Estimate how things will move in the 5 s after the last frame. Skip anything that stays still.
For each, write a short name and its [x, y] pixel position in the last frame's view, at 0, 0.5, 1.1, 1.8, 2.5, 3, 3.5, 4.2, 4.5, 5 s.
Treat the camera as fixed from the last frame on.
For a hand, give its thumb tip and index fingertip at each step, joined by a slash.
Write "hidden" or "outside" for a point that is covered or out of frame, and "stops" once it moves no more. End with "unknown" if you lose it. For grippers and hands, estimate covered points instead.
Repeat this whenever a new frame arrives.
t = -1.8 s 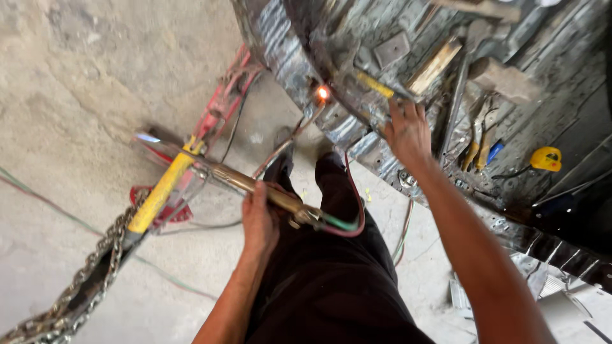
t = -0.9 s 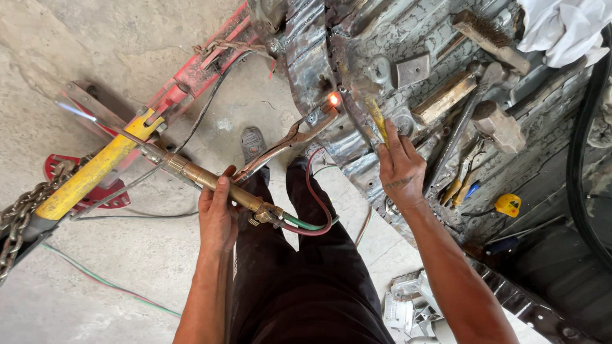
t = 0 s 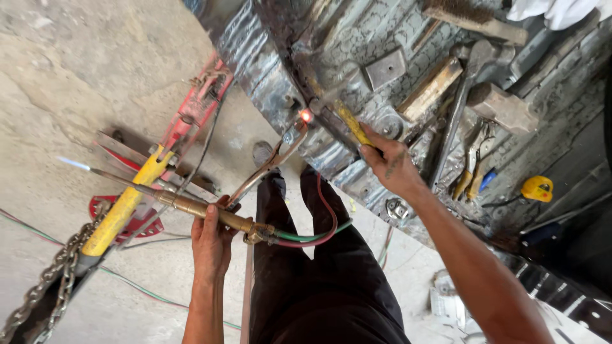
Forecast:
brass gas welding torch: [184, 204] [184, 205] [182, 202] [180, 198] [183, 199] [186, 199] [183, 219] [307, 235] [386, 233] [408, 271]
yellow-handled hammer: [353, 125] [363, 110] [353, 128] [350, 129] [351, 133] [351, 129] [372, 117] [374, 130] stops
silver locking C-clamp pliers: [272, 163] [272, 163] [272, 163] [272, 163] [272, 163] [272, 163] [272, 163] [272, 163] [270, 154] [269, 149]
left hand: [210, 209]/[220, 205] [208, 209]/[218, 205] [210, 206]/[220, 202] [215, 205]/[225, 198] [213, 207]/[220, 201] [212, 207]/[221, 201] [209, 223]/[214, 208] [299, 260]/[297, 243] [249, 191]/[237, 179] [252, 189]/[240, 171]
right hand: [364, 146]/[365, 122] [364, 140]/[366, 115] [361, 157]/[363, 131] [363, 151]/[359, 129] [360, 159]/[357, 135] [354, 154]/[355, 127] [364, 156]/[364, 135] [330, 292]/[333, 261] [346, 316]/[357, 296] [348, 332]/[362, 311]

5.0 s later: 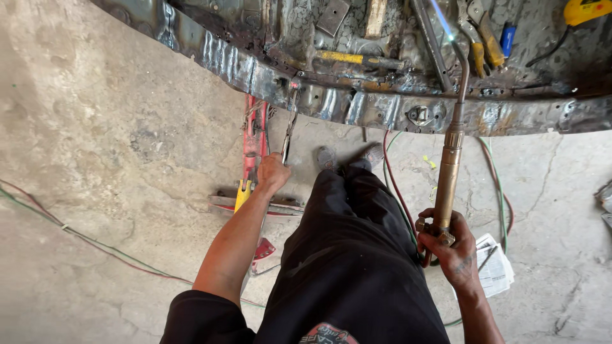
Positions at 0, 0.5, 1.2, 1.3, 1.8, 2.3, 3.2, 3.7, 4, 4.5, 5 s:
brass gas welding torch: [451, 153] [451, 147] [459, 140] [462, 137] [498, 149] [486, 171] [472, 223] [482, 221] [484, 203] [532, 159] [568, 115]
silver locking C-clamp pliers: [291, 126] [288, 131] [298, 169] [287, 177] [359, 145] [350, 144] [288, 15] [308, 32] [332, 68] [363, 98] [386, 119]
left hand: [294, 162]/[281, 155] [292, 160]/[278, 161] [288, 218]/[278, 215] [292, 228]/[283, 222] [348, 195]/[344, 185] [332, 196]/[331, 183] [312, 52]/[308, 56] [309, 84]/[307, 89] [325, 123]/[328, 118] [356, 150]/[354, 143] [386, 169]/[381, 162]
right hand: [422, 234]/[429, 212] [433, 229]/[439, 208] [448, 221]/[450, 200] [450, 220]/[451, 199] [447, 230]/[457, 216] [422, 241]/[434, 230] [402, 275]/[419, 265] [412, 267]/[425, 259] [420, 257]/[430, 252] [496, 222]/[501, 214] [541, 195]/[543, 182]

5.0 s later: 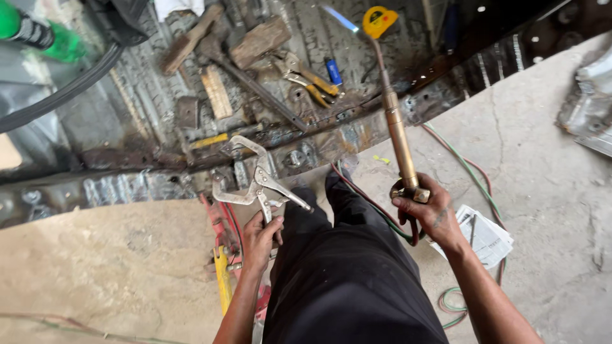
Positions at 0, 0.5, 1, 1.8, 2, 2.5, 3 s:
brass gas welding torch: [394, 119] [366, 101] [354, 91] [300, 66] [296, 73] stops
silver locking C-clamp pliers: [260, 179] [255, 177] [240, 179] [276, 234] [290, 228] [399, 172] [433, 164]
left hand: [278, 219]/[278, 211] [272, 218]/[271, 208] [255, 221]/[255, 211] [309, 265]/[306, 259] [324, 259]/[322, 254] [415, 217]/[410, 202] [449, 201]/[446, 187]
right hand: [393, 201]/[398, 184] [361, 178]/[368, 158] [334, 132]/[344, 125] [272, 121]/[279, 103] [309, 133]/[298, 112] [404, 206]/[413, 178] [436, 190]/[421, 190]

